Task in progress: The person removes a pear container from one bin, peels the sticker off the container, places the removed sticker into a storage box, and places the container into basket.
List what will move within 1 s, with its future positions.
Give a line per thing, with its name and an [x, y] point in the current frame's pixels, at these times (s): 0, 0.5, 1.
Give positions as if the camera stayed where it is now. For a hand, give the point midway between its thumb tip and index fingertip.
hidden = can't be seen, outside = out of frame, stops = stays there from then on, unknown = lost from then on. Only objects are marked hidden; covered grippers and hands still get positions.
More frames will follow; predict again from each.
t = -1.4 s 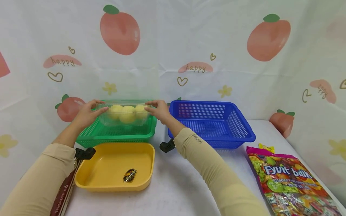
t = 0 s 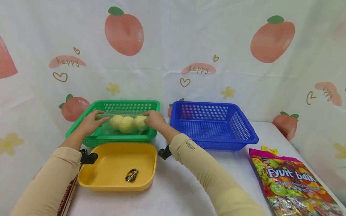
left hand: [104, 115] [105, 122] [106, 125]
right hand: [140, 118] [140, 126] [137, 128]

